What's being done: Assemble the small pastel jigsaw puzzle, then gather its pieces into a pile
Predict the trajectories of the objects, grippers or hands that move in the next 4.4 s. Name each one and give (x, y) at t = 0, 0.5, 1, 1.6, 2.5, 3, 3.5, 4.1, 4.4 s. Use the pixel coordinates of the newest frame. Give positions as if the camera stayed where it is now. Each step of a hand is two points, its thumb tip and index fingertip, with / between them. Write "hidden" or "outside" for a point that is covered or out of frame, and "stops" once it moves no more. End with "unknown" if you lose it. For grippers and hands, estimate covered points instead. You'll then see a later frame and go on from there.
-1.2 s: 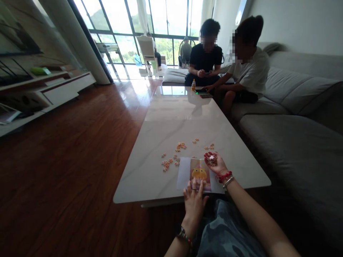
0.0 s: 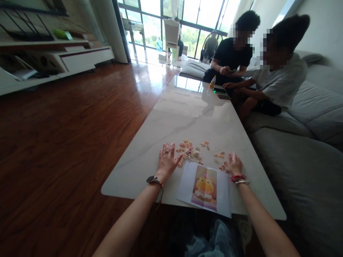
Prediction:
printed picture sheet of a yellow chick: (204, 188) (204, 188) (204, 188) (193, 197) stops
small pastel jigsaw puzzle pieces: (189, 153) (171, 152) (168, 155) stops
left hand: (181, 156)/(174, 144) (165, 148)/(166, 142) (154, 154)/(156, 149) (156, 157)/(157, 153) (172, 165)/(174, 163) (168, 158)/(169, 157) (167, 167)/(165, 163) (160, 160)/(159, 159) (159, 155)/(160, 155)
right hand: (230, 154)/(233, 151) (171, 143)/(171, 141) (224, 160)/(229, 157) (184, 154)/(181, 152) (183, 164)/(181, 160) (174, 159)/(173, 161) (178, 159)/(177, 160) (173, 152)/(172, 151) (176, 149)/(174, 149)

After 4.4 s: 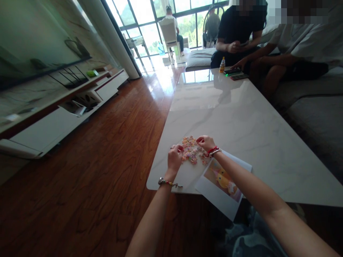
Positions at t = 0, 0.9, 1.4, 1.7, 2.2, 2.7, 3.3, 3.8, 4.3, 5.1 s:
left hand: (184, 151)/(184, 151) (193, 172)/(194, 164) (191, 155)/(190, 154) (187, 154)/(189, 154) (181, 155)/(181, 153) (183, 168)/(184, 167) (190, 158)/(191, 155) (192, 163)/(192, 157) (195, 162)/(185, 152) (198, 163)/(197, 160)
right hand: (198, 143)/(196, 143) (198, 150)/(197, 151) (192, 150)/(191, 149) (194, 144)/(194, 145) (187, 156)/(187, 154) (196, 145)/(195, 147) (196, 159)/(197, 157) (199, 153)/(199, 154) (198, 160)/(199, 148) (201, 161)/(198, 160)

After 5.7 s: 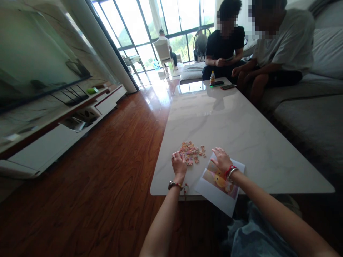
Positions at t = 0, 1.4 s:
small pastel jigsaw puzzle pieces: (190, 152) (175, 164)
left hand: (183, 156)/(180, 153) (181, 169)/(169, 162)
right hand: (212, 158)/(212, 150) (173, 155)/(171, 155)

